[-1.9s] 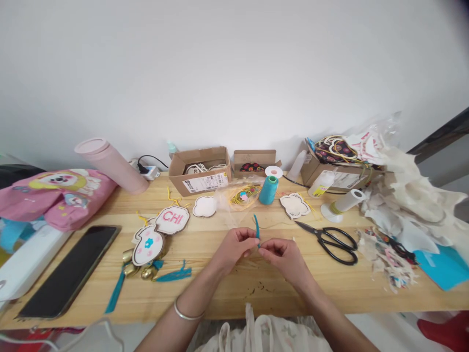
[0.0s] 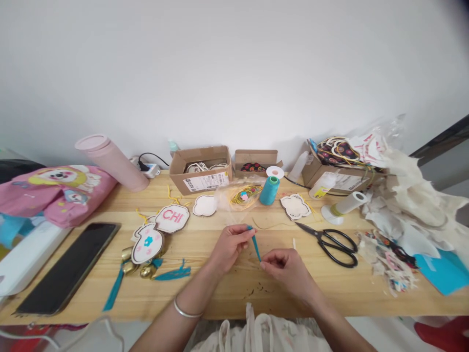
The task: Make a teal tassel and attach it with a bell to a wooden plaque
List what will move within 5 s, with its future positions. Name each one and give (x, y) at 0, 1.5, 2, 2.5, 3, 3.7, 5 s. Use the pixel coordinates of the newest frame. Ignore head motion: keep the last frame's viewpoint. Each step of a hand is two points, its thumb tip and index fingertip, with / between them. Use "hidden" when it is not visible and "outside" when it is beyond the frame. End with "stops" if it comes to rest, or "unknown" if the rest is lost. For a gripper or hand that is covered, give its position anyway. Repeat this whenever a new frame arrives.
teal tassel: (255, 244) (255, 260) (264, 233) (273, 248) (273, 234) (275, 229) (278, 238)
black scissors: (331, 242) (331, 242) (331, 242) (331, 242) (326, 237) (324, 263) (305, 269)
left hand: (258, 233)/(258, 232) (244, 219)/(247, 222) (268, 245)/(275, 247) (279, 237)/(280, 242) (281, 236)/(281, 241) (277, 229)/(277, 239) (282, 238)/(276, 253)
right hand: (261, 262)/(262, 269) (262, 279)/(265, 285) (263, 253)/(261, 256) (276, 270)/(273, 276) (338, 247)/(330, 235) (312, 270)/(302, 248) (292, 272)/(294, 267)

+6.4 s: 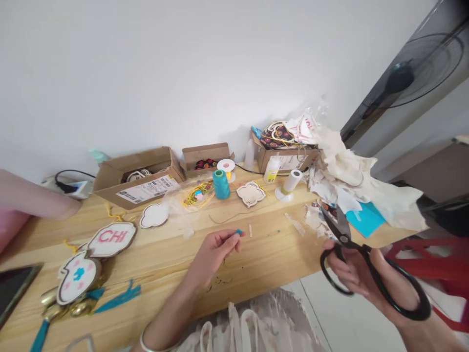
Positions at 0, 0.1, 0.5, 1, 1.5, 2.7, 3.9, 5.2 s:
teal tassel: (239, 234) (237, 230) (188, 243) (169, 252) (193, 247) (216, 227) (208, 220) (194, 227)
black scissors: (324, 260) (330, 260) (220, 262) stops
left hand: (241, 233)/(247, 238) (237, 233)/(244, 233) (192, 247)/(196, 243) (172, 257)/(178, 246) (196, 244)/(193, 225) (223, 231)/(229, 237) (196, 207)/(197, 203) (187, 211)/(187, 209)

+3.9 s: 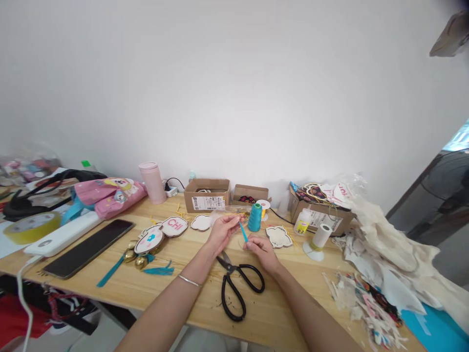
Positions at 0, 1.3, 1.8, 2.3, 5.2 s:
teal tassel: (243, 232) (228, 239) (228, 241) (227, 236) (249, 231)
thin gold cord: hidden hidden hidden (238, 204) (252, 232)
left hand: (240, 217)/(241, 216) (229, 223)/(229, 222) (226, 223)/(226, 223) (226, 219)/(228, 220) unknown
right hand: (247, 244)/(245, 252) (236, 220)/(238, 223) (233, 217)/(233, 219) (236, 190)/(237, 190) (251, 228)/(251, 230)

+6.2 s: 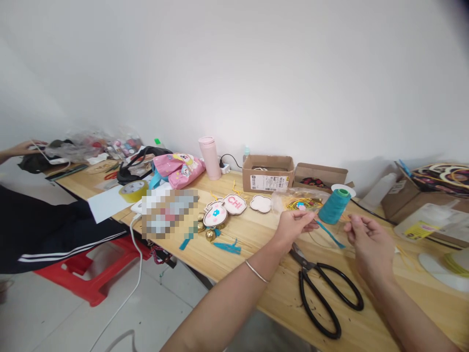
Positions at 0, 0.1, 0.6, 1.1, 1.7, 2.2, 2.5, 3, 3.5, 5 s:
teal tassel: (329, 234) (321, 235) (306, 239) (301, 246) (311, 241) (317, 252) (309, 249) (315, 232) (313, 229) hidden
thin gold cord: (331, 220) (330, 221) (326, 222) (326, 235) (337, 234) (341, 233) (348, 237) (329, 234) (332, 238) (331, 230)
left hand: (317, 212)/(319, 217) (317, 212)/(319, 216) (321, 220)/(322, 219) (325, 232)/(321, 229) (330, 229)/(334, 222) (341, 229)/(341, 235) (334, 228)/(336, 234) (336, 234)/(337, 233) (332, 229)/(332, 231) (325, 213)/(317, 231)
right hand: (351, 213)/(348, 218) (348, 214)/(345, 218) (333, 218)/(330, 222) (337, 216)/(327, 220) (352, 226)/(346, 220) (350, 226)/(345, 222) (368, 220)/(359, 212) (331, 234)/(322, 225) (336, 232)/(329, 230) (341, 227)/(336, 226)

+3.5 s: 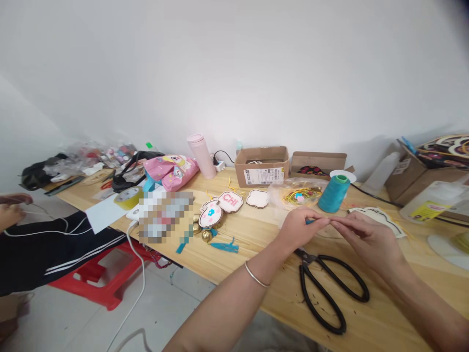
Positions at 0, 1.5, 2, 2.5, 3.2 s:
teal tassel: (310, 221) hidden (314, 233) (312, 233) (312, 228)
thin gold cord: (330, 229) (328, 221) (333, 225) (331, 224) (354, 201)
left hand: (330, 220)/(330, 221) (321, 204)/(314, 223) (336, 215)/(335, 215) (332, 213)/(332, 214) (326, 206)/(321, 194)
right hand: (334, 223)/(327, 220) (338, 217)/(333, 216) (339, 217)/(324, 217) (336, 217)/(327, 214) (399, 197)/(390, 191)

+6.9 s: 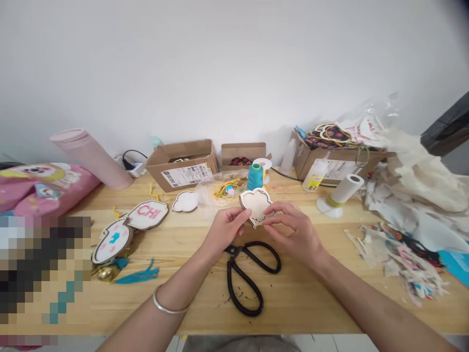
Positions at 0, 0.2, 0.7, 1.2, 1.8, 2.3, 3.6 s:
cloud-shaped wooden plaque: (256, 205) (257, 207) (258, 208) (259, 208) (258, 209) (257, 209) (265, 211)
left hand: (252, 209)/(247, 226) (254, 214)/(246, 229) (256, 217)/(249, 230) (257, 217)/(250, 231) (256, 217)/(251, 231) (256, 217)/(252, 231) (261, 219)/(259, 224)
right hand: (268, 224)/(264, 226) (268, 230)/(264, 232) (267, 234)/(264, 236) (267, 234)/(264, 236) (264, 230)/(263, 234) (266, 229)/(263, 231) (260, 225)/(254, 227)

